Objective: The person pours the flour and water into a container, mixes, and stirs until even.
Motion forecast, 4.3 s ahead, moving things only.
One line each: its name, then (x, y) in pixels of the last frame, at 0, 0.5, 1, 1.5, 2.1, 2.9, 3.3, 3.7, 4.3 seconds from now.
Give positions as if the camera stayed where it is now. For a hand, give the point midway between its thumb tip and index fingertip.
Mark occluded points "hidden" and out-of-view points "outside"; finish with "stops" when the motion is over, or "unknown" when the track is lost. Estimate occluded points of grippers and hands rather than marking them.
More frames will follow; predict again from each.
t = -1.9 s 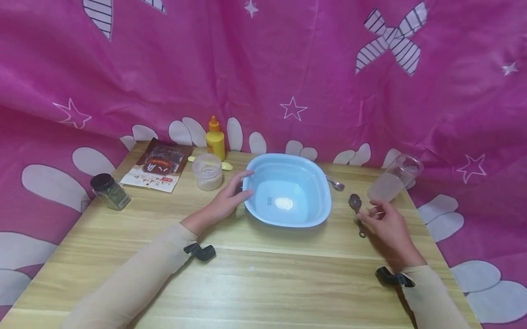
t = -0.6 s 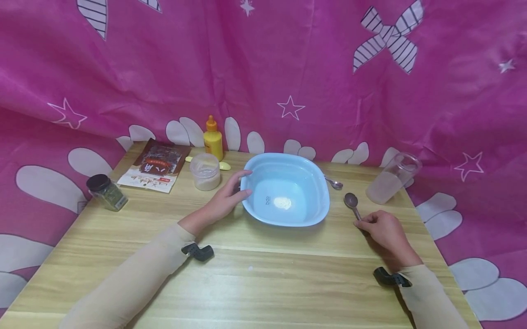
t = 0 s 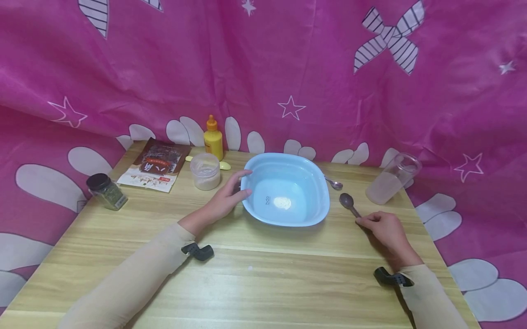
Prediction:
dark brown measuring spoon: (352, 207) (352, 203) (356, 205) (358, 199) (337, 177) (305, 179) (297, 181) (293, 183) (292, 182)
right hand: (355, 222) (359, 212) (368, 204) (371, 193) (346, 168) (303, 168) (294, 172) (289, 175) (287, 174)

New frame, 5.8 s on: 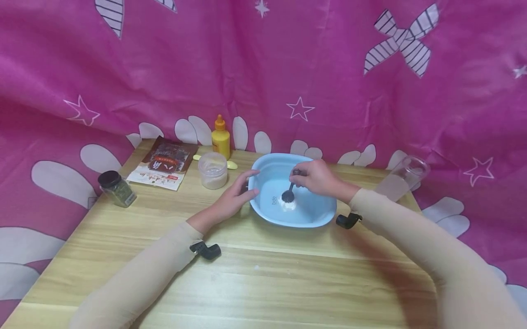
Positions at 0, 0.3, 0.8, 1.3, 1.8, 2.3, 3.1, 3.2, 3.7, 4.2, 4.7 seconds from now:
dark brown measuring spoon: (291, 189) (304, 188) (292, 189) (291, 181) (291, 198) (292, 180) (303, 185) (301, 191) (299, 187) (301, 185) (292, 185)
right hand: (286, 180) (297, 179) (288, 178) (286, 175) (286, 189) (287, 173) (293, 176) (292, 182) (291, 178) (293, 175) (286, 178)

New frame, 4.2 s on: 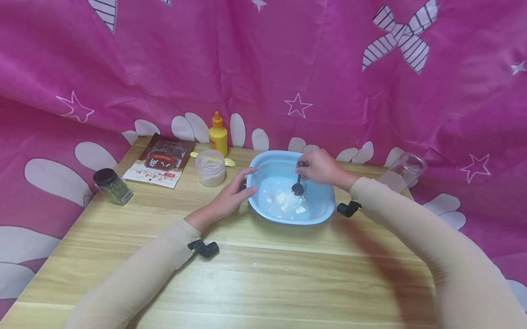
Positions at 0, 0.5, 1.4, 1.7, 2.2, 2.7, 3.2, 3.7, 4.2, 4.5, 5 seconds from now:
dark brown measuring spoon: (299, 183) (290, 183) (292, 187) (286, 185) (289, 182) (288, 179) (283, 183) (280, 184) (297, 198) (296, 192) (285, 190)
right hand: (291, 173) (284, 176) (284, 178) (280, 174) (282, 173) (282, 170) (278, 172) (277, 175) (287, 185) (287, 183) (280, 179)

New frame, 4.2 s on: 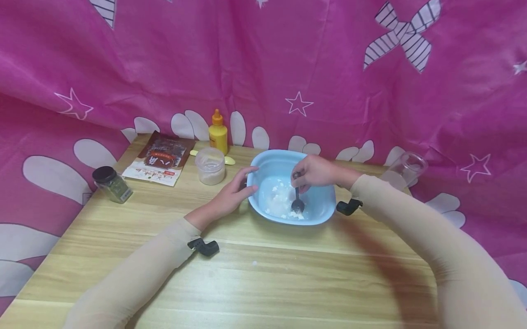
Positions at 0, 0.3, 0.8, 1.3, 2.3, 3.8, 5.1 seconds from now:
dark brown measuring spoon: (297, 197) (296, 191) (285, 188) (273, 191) (270, 197) (285, 173) (302, 180)
right hand: (288, 184) (288, 182) (280, 178) (270, 180) (267, 185) (281, 164) (296, 167)

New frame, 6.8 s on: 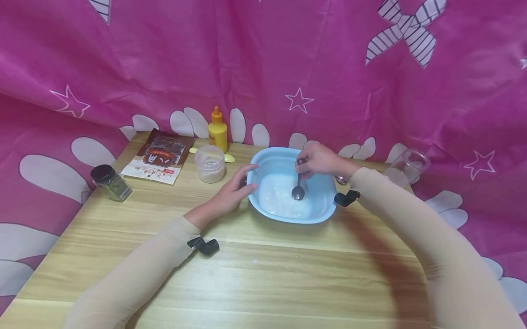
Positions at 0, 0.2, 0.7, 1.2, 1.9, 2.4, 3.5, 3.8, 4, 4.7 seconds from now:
dark brown measuring spoon: (299, 186) (294, 194) (282, 186) (275, 191) (272, 188) (283, 170) (283, 180) (294, 175) (285, 181) (298, 170)
right hand: (291, 173) (287, 178) (278, 171) (271, 177) (268, 173) (279, 158) (281, 166) (289, 162) (283, 166) (290, 160)

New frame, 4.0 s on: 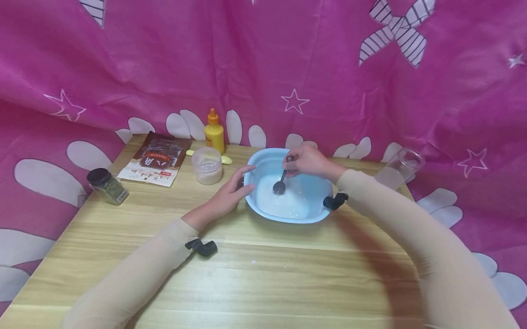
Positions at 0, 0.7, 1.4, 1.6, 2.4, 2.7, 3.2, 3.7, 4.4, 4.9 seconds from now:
dark brown measuring spoon: (282, 181) (294, 170) (290, 169) (282, 168) (291, 173) (289, 185) (297, 185) (301, 186) (302, 193) (274, 189)
right hand: (279, 167) (287, 160) (283, 161) (277, 161) (287, 159) (284, 170) (289, 172) (292, 174) (291, 181) (271, 175)

